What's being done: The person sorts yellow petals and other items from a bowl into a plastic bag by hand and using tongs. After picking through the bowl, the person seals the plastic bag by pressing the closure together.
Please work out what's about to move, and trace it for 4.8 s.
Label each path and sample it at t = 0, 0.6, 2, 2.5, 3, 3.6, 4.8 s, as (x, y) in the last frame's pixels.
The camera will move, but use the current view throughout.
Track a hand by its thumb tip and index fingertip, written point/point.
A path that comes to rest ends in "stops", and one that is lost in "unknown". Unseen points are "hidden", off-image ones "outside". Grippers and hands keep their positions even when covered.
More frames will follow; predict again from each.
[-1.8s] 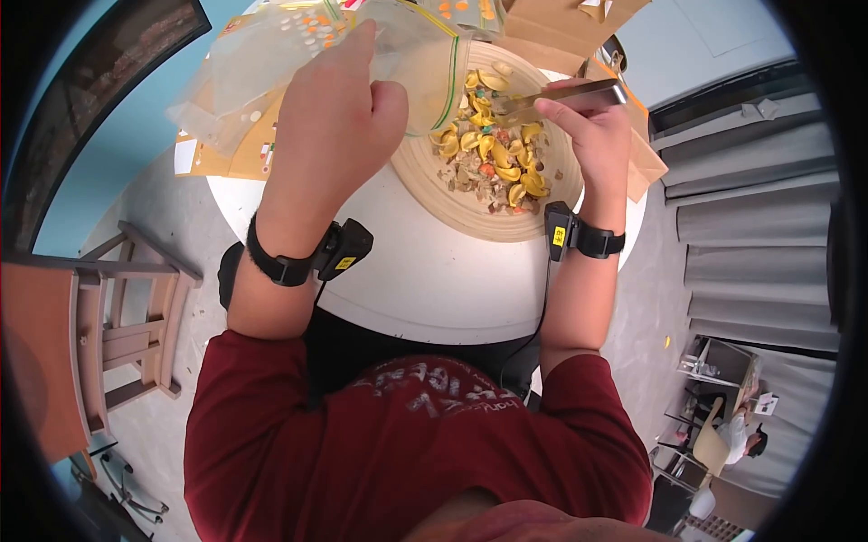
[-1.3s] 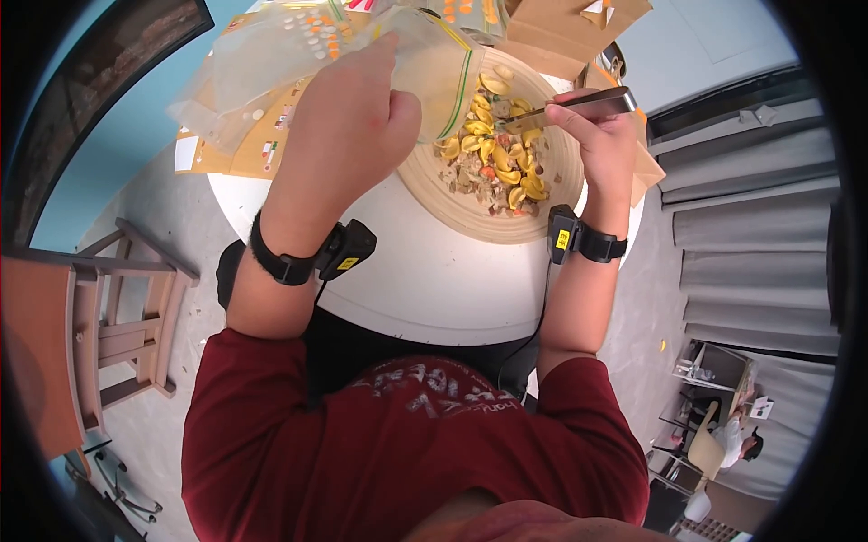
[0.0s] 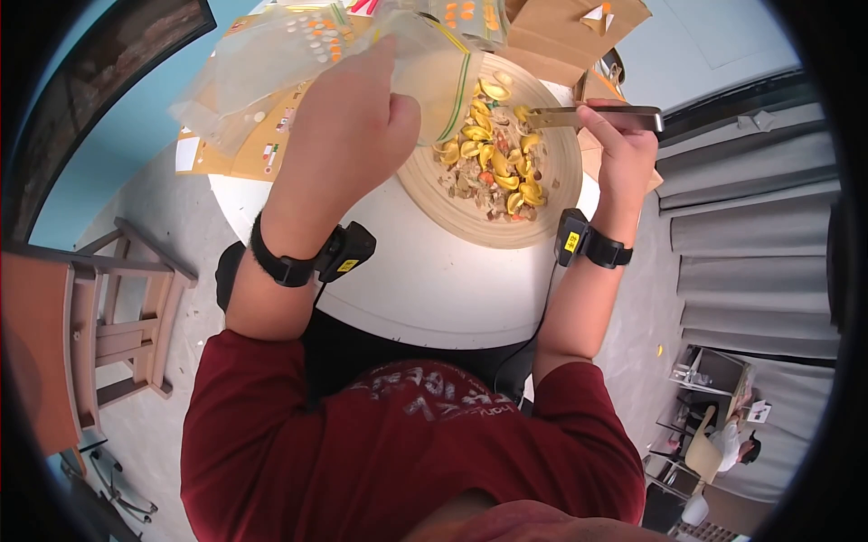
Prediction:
clear zip bag with green and yellow seal: (426, 77) (408, 65) (423, 76) (404, 60) (410, 64) stops
metal tongs: (591, 118) (550, 106) (562, 98) (540, 104) stops
left hand: (392, 91)/(394, 38) (368, 79)/(362, 28) (394, 95)/(396, 44) (364, 74)/(356, 22) (372, 85)/(367, 36) (375, 87)/(371, 39) (377, 88)/(375, 41)
right hand: (583, 111)/(588, 107) (530, 112)/(536, 94) (576, 105)/(581, 77) (519, 114)/(524, 101) (513, 114)/(515, 110) stops

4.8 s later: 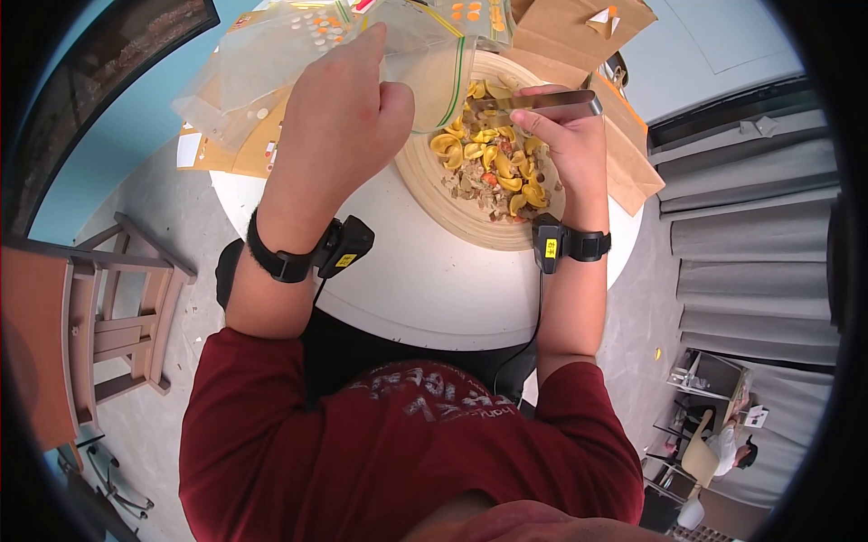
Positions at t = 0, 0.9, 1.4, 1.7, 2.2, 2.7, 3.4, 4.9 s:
clear zip bag with green and yellow seal: (420, 69) (420, 70) (421, 69) (423, 71) (423, 70) (433, 73) (446, 86) (458, 121)
metal tongs: (542, 104) (538, 104) (539, 103) (542, 103) (566, 112) (562, 116) (615, 107) (544, 144)
small yellow petal: hidden hidden hidden hidden hidden (514, 136) (526, 80) hidden
left hand: (382, 87)/(381, 40) (382, 87)/(381, 39) (385, 88)/(381, 41) (385, 88)/(384, 42) (385, 87)/(385, 49) (397, 90)/(399, 38) (418, 109)/(426, 57) (429, 149)/(436, 89)
right hand: (515, 115)/(520, 114) (512, 111)/(516, 109) (517, 115)/(519, 113) (519, 110)/(523, 112) (545, 115)/(551, 118) (534, 124)/(541, 126) (599, 100)/(603, 84) (523, 174)/(527, 156)

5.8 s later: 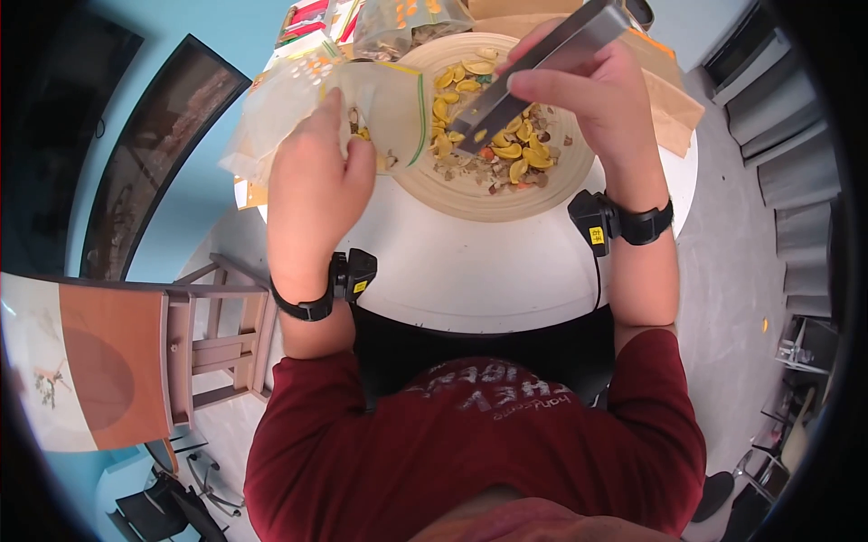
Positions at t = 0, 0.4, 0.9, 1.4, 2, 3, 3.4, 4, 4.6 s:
clear zip bag with green and yellow seal: (376, 115) (371, 114) (393, 120) (365, 111) (365, 109) (373, 111) (370, 111) (362, 109) (357, 107)
metal tongs: (540, 70) (479, 99) (524, 61) (569, 55) (565, 54) (528, 55) (518, 32) (535, 44) (552, 53)
pale cream petal: (487, 54) (487, 54) (487, 54) (487, 54) (487, 54) (485, 61) (397, 41) hidden hidden
left hand: (353, 142)/(337, 99) (344, 140)/(331, 91) (372, 146)/(362, 102) (340, 135)/(324, 98) (338, 133)/(323, 97) (348, 131)/(333, 92) (345, 129)/(331, 91) (335, 131)/(319, 93) (330, 129)/(314, 94)
right hand: (508, 86)/(506, 62) (460, 127)/(465, 113) (504, 71)/(507, 47) (551, 71)/(554, 52) (568, 55)/(568, 38) (534, 70)/(538, 48) (582, 48)/(580, 13) (545, 57)/(551, 35) (566, 62)/(568, 42)

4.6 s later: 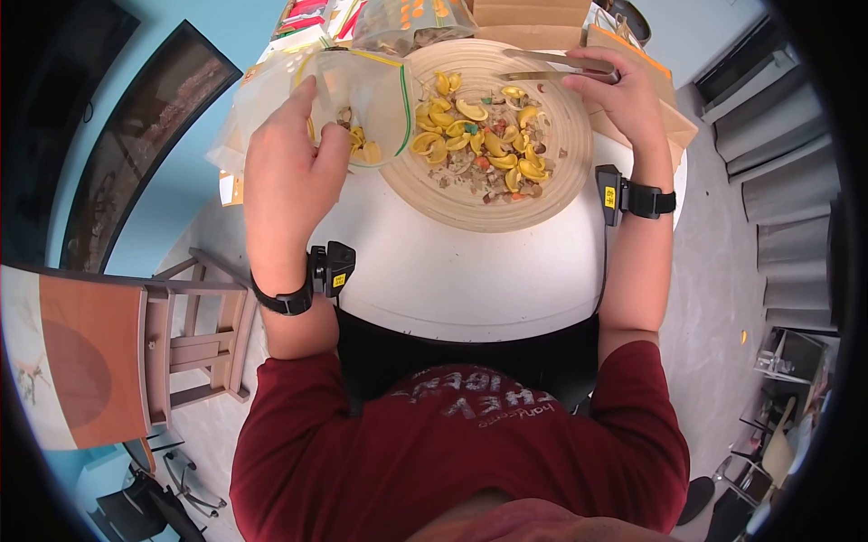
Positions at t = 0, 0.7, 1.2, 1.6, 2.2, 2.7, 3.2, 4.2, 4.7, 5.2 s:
clear zip bag with green and yellow seal: (358, 107) (365, 108) (376, 113) (387, 116) stops
metal tongs: (557, 66) (543, 79) stops
yellow petal: hidden (521, 140) (523, 137) (543, 75) hidden hidden hidden hidden hidden hidden
yellow petal: hidden hidden hidden (533, 157) (534, 157) (535, 157) (672, 41) hidden hidden hidden
yellow petal: (530, 172) (530, 172) (530, 172) (530, 172) (530, 172) (530, 172) (530, 172) (658, 43) hidden hidden
yellow petal: hidden hidden hidden hidden hidden (510, 179) (510, 179) (510, 179) (510, 180) (520, 133)
left hand: (330, 128)/(314, 90) (336, 129)/(322, 90) (355, 136)/(340, 93) (366, 138)/(355, 93) (359, 135)/(347, 90) (362, 136)/(350, 91) stops
right hand: (569, 77)/(572, 56) (573, 101)/(578, 79) (540, 143)/(528, 127) (550, 87)/(547, 74) (505, 149)/(488, 127) (544, 158)/(532, 143) (667, 64)/(659, 30) (653, 59)/(666, 39) (522, 168)/(510, 153) (537, 132)/(526, 122)

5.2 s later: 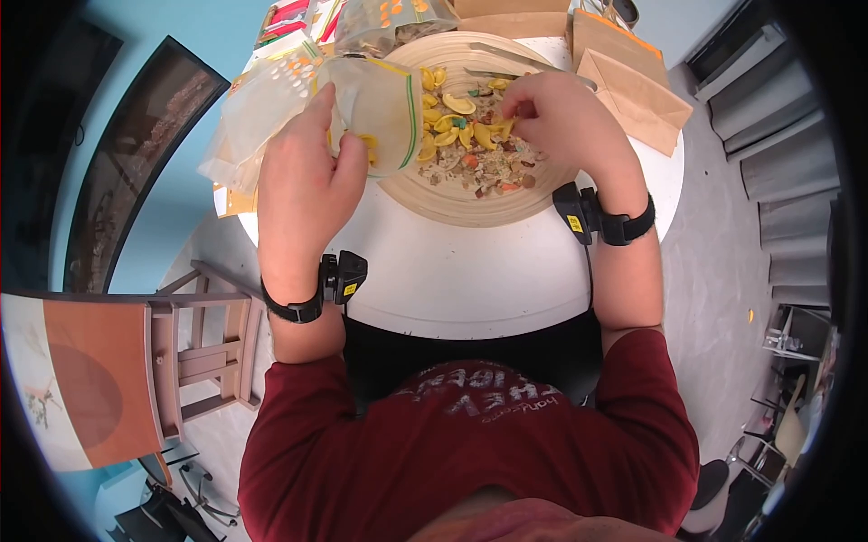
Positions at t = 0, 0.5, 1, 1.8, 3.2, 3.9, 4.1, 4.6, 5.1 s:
yellow petal: hidden hidden (506, 118) (569, 0) hidden hidden hidden hidden hidden
yellow petal: hidden hidden hidden (510, 106) (567, 21) hidden hidden hidden hidden
right hand: (525, 122)/(513, 113) (585, 56)/(547, 41) (521, 122)/(505, 105) (567, 20)/(567, 11) (568, 25)/(568, 15) (510, 146)/(514, 136) (514, 120)/(518, 111) (473, 97)/(468, 69) (513, 139)/(508, 129)

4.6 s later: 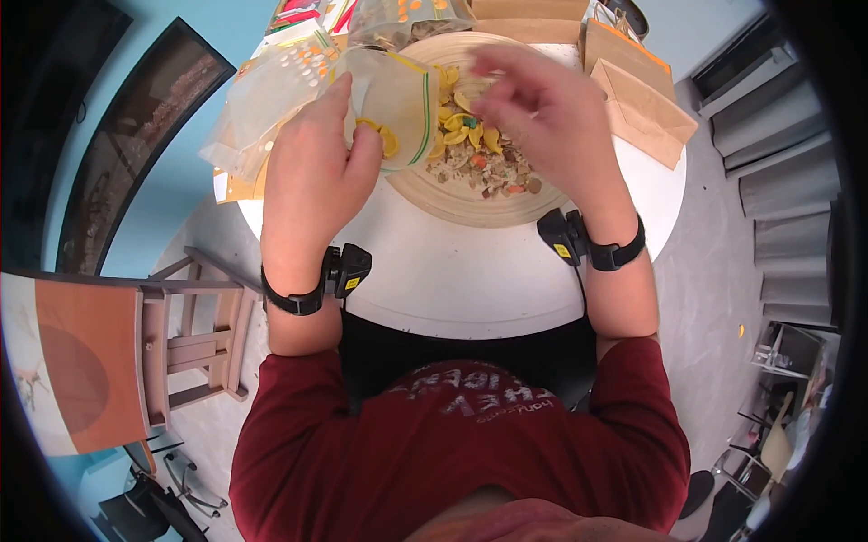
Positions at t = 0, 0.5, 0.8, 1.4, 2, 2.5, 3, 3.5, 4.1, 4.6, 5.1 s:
yellow petal: (512, 88) (512, 88) (512, 88) (512, 88) (510, 89) (531, 108) (531, 107) (531, 107) (538, 113) (534, 94) (530, 72)
beige dried piece: hidden hidden (514, 129) (609, 19) hidden hidden hidden hidden hidden hidden hidden
right hand: (492, 98)/(489, 69) (522, 142)/(517, 132) (526, 139)/(520, 134) (593, 37)/(594, 30) (540, 107)/(516, 88) (537, 115)/(520, 94) (535, 120)/(520, 107) (538, 106)/(523, 99) (551, 116)/(534, 104) (546, 135)/(545, 122) (542, 85)/(543, 82)

